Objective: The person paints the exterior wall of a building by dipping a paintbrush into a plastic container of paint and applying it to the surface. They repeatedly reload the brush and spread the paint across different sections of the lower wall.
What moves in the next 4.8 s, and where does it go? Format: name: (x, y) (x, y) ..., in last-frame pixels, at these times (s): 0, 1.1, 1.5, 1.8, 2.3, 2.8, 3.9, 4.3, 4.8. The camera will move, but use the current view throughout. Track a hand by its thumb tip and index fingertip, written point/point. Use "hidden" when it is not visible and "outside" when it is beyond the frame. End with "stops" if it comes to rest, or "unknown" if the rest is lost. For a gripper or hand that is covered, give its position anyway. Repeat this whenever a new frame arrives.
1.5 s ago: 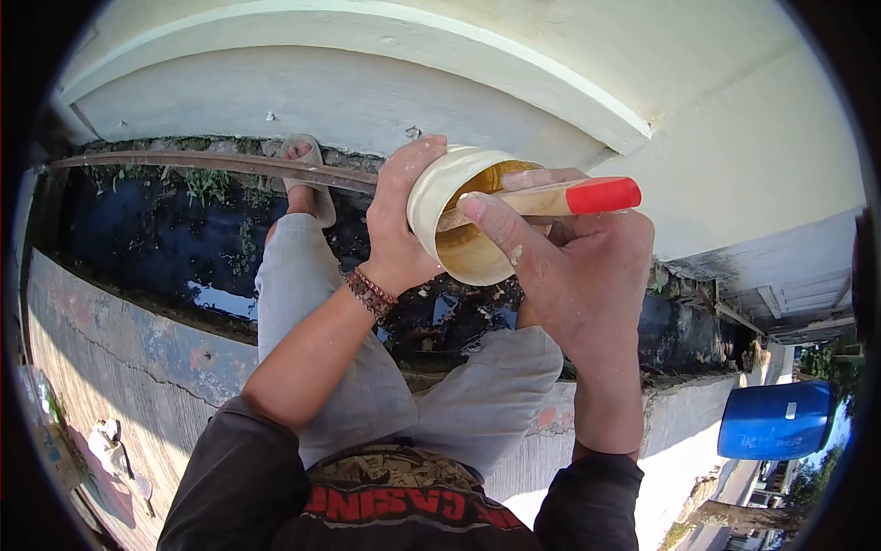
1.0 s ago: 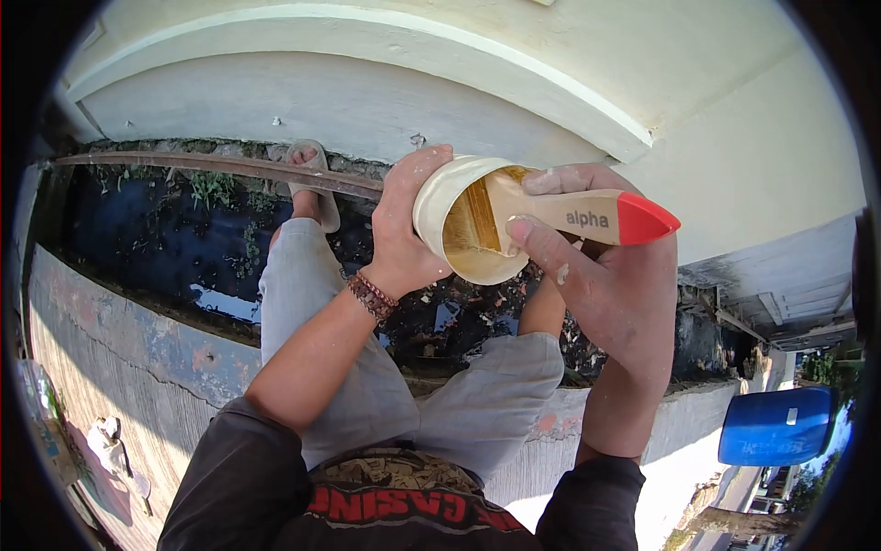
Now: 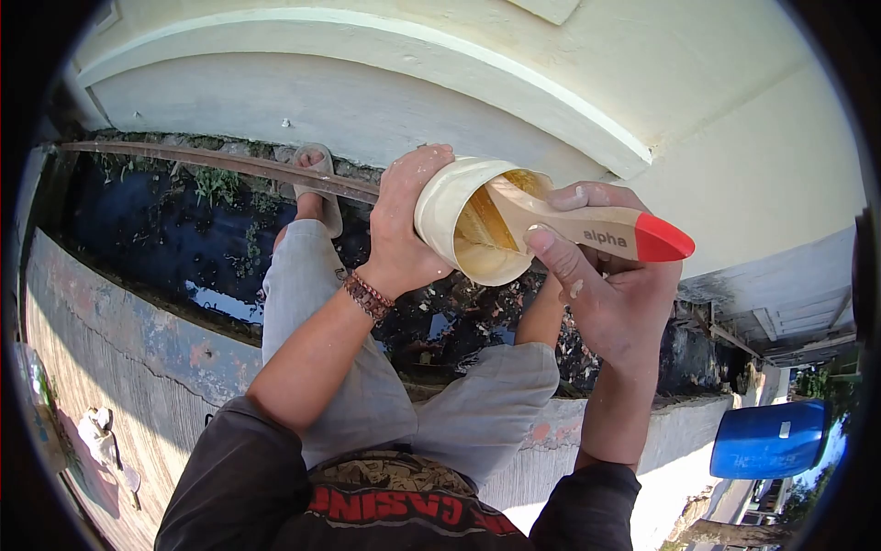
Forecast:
cut plastic paint container: (479, 220) (467, 207) (490, 234) (475, 223) (416, 190) (391, 220) (396, 219) (399, 220) (391, 221)
wooden paintbrush with red tip: (564, 225) (588, 207) (564, 246) (593, 243) (520, 246) (544, 183) (529, 183) (493, 220) (523, 179)
left hand: (479, 228)/(452, 156) (474, 232)/(455, 159) (472, 254)/(477, 190) (462, 262)/(468, 187) (440, 260)/(423, 182) (419, 268)/(391, 195) (422, 267)/(397, 192) (425, 269)/(398, 196) (418, 268)/(391, 195)
right hand: (524, 235)/(551, 199) (583, 207)/(603, 182) (550, 270)/(550, 242) (630, 265)/(635, 242) (525, 253)/(527, 249) (545, 194)/(546, 190) (530, 187)/(533, 186) (495, 221)/(496, 221) (522, 188)/(521, 185)

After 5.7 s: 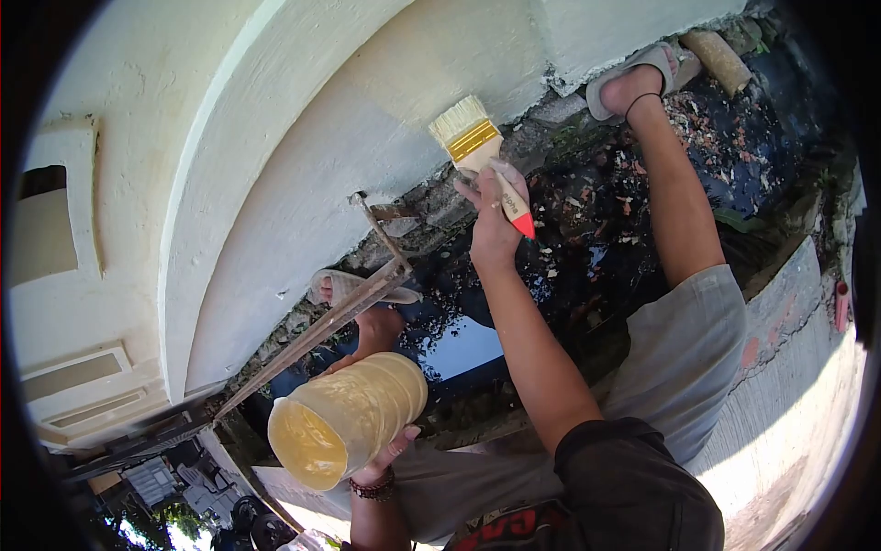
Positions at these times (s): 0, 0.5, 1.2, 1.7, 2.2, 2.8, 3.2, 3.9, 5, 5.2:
cut plastic paint container: (346, 419) (346, 416) (346, 424) (339, 432) (342, 428) (349, 426) (354, 425) (342, 430) (473, 542) (479, 550)
wooden paintbrush with red tip: (482, 161) (496, 179) (444, 147) (389, 130) (445, 143) (470, 68) (534, 133) (494, 173) (672, 440) (678, 459)
left hand: (415, 435)/(343, 363) (417, 428)/(344, 364) (412, 443)/(344, 370) (412, 448)/(339, 377) (416, 442)/(340, 370) (426, 443)/(352, 370) (436, 444)/(352, 370) (417, 443)/(341, 374) outside/(442, 533) outside/(444, 541)
right hand: (491, 176)/(495, 166) (496, 180)/(499, 174) (448, 163)/(455, 147) (389, 144)/(398, 115) (449, 154)/(457, 140) (474, 73)/(484, 55) (533, 127)/(540, 121) (501, 176)/(508, 167) (709, 454)/(703, 430) (712, 474)/(711, 450)

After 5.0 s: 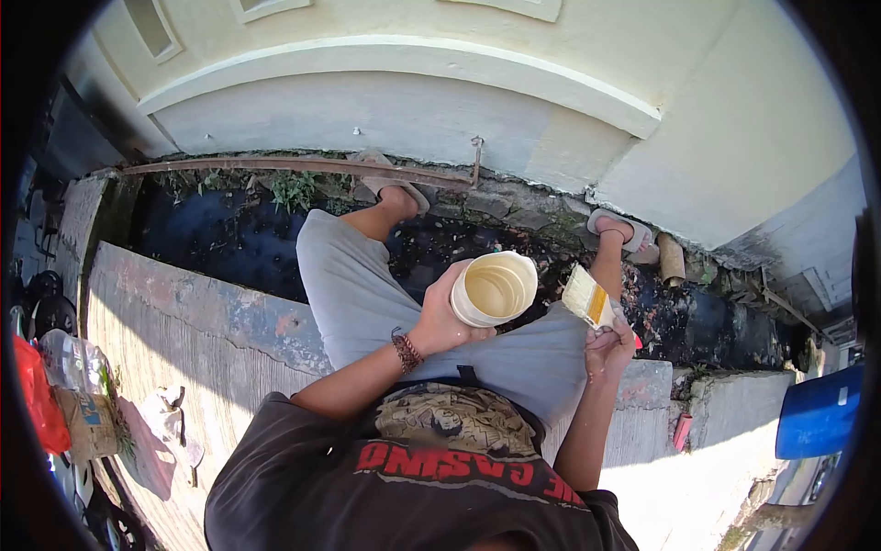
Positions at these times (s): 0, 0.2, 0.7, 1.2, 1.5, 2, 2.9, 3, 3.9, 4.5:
cut plastic paint container: (494, 289) (502, 292) (496, 250) (499, 240) (504, 222) (497, 210) (489, 202) (485, 202) (520, 226) (506, 240)
wooden paintbrush with red tip: (599, 307) (602, 317) (609, 288) (562, 236) (559, 208) (531, 197) (524, 206) (528, 197) (573, 276) (569, 221)
left hand: (495, 331)/(483, 267) (502, 334)/(487, 269) (498, 261)/(478, 207) (497, 241)/(478, 197) (506, 224)/(474, 177) (497, 207)/(457, 162) (496, 202)/(454, 148) (493, 206)/(450, 149) (507, 290)/(508, 194) (492, 264)/(499, 196)
right hand: (619, 318)/(616, 307) (623, 326)/(620, 316) (640, 303)/(634, 270) (560, 244)/(570, 223) (522, 214)/(538, 197) (499, 203)/(522, 194) (514, 220)/(502, 194) (522, 213)/(504, 192) (578, 297)/(562, 260) (554, 242)/(559, 205)

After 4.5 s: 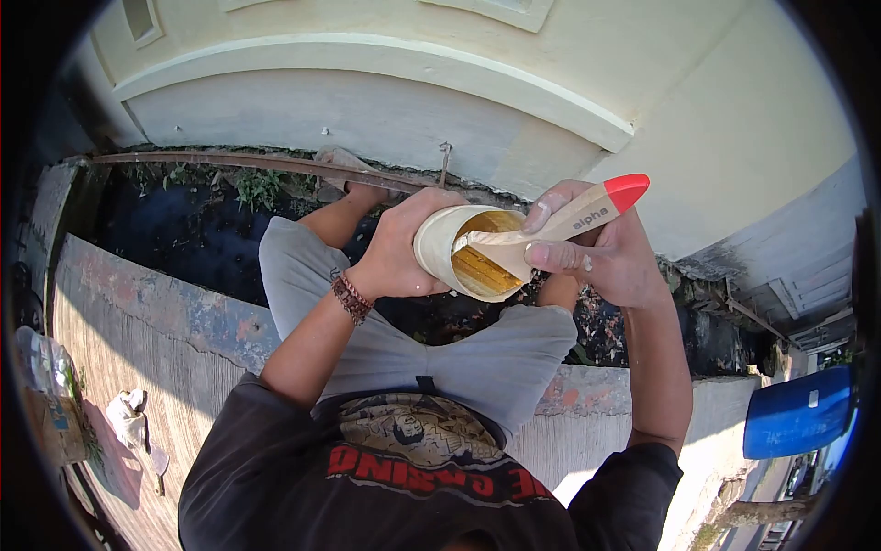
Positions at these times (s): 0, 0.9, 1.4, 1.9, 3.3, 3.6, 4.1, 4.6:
cut plastic paint container: (474, 252) (477, 261) (469, 272) (479, 268) (424, 125) (450, 134) (456, 141) (455, 144)
wooden paintbrush with red tip: (542, 238) (548, 262) (554, 290) (543, 316) (502, 168) (508, 160) (518, 148) (519, 146)
left hand: (458, 276)/(469, 207) (455, 305)/(473, 229) (448, 322)/(466, 242) (457, 328)/(475, 236) (447, 159)/(413, 110) (470, 169)/(431, 112) (466, 151)/(449, 123) (467, 185)/(443, 121)
right hand: (527, 260)/(533, 222) (534, 273)/(547, 247) (538, 304)/(554, 281) (539, 328)/(538, 314) (492, 170)/(503, 170) (496, 164)/(508, 163) (507, 150)/(518, 149) (509, 148)/(520, 147)

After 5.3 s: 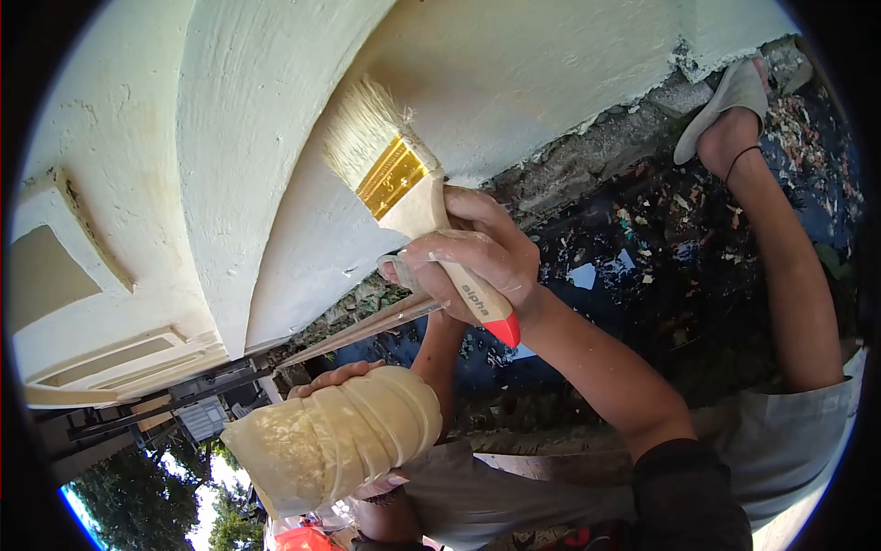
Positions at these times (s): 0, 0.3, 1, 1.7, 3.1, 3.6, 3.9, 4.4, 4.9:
cut plastic paint container: (333, 439) (323, 445) (310, 462) (301, 466) (342, 428) (345, 440) (347, 438) (349, 423) (346, 428)
wooden paintbrush with red tip: (417, 211) (438, 219) (440, 232) (449, 213) (442, 246) (484, 218) (386, 230) (452, 217) (521, 231)
left hand: (399, 483)/(295, 379) (398, 496)/(288, 392) (380, 507)/(280, 404) (356, 501)/(281, 412) (462, 276)/(450, 259) (461, 276)/(453, 260) (453, 284)/(441, 268) (462, 278)/(449, 259) (458, 276)/(443, 258)
right hand: (413, 261)/(419, 245) (426, 258)/(434, 244) (430, 250)/(438, 244) (438, 228)/(446, 223) (460, 273)/(451, 267) (496, 227)/(484, 224) (413, 257)/(401, 256) (464, 223)/(452, 222) (524, 242)/(519, 237)

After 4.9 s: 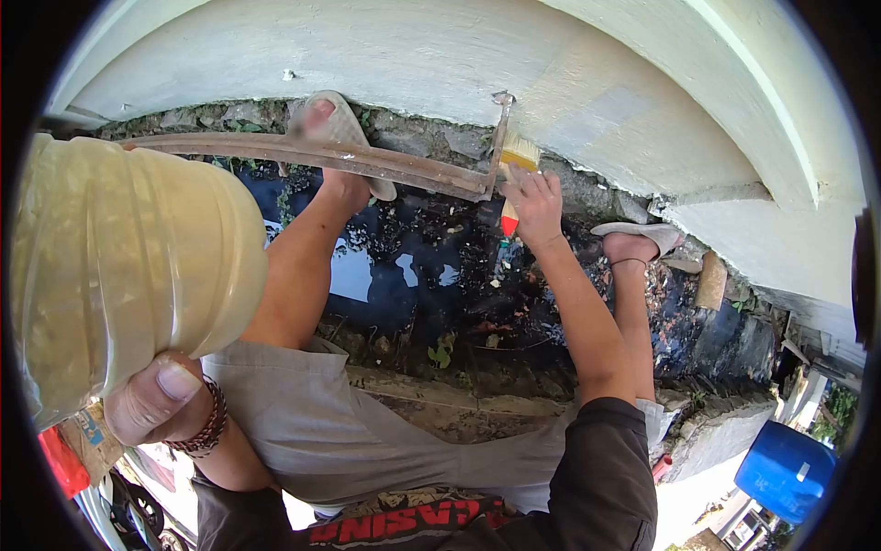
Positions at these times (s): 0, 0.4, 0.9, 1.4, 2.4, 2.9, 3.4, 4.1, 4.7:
cut plastic paint container: (132, 269) (136, 262) (141, 264) (138, 274) (127, 278) (149, 278) (165, 235) (167, 202) (157, 196)
wooden paintbrush with red tip: (515, 185) (562, 152) (592, 131) (556, 149) (532, 157) (604, 131) (514, 174) (546, 142) (590, 112)
left hand: (373, 168)/(369, 143) (375, 168)/(373, 142) (377, 169)/(372, 145) (374, 174)/(371, 153) (380, 171)/(376, 148) (373, 162)/(383, 142) (371, 172)/(371, 153) (317, 235)/(312, 202) (276, 284)/(249, 226)
right hand: (509, 192)/(508, 186) (545, 179)/(543, 172) (582, 147)/(573, 138) (542, 175)/(540, 167) (533, 173)/(526, 166) (579, 152)/(578, 141) (513, 189)/(507, 181) (544, 164)/(538, 155) (560, 141)/(559, 133)

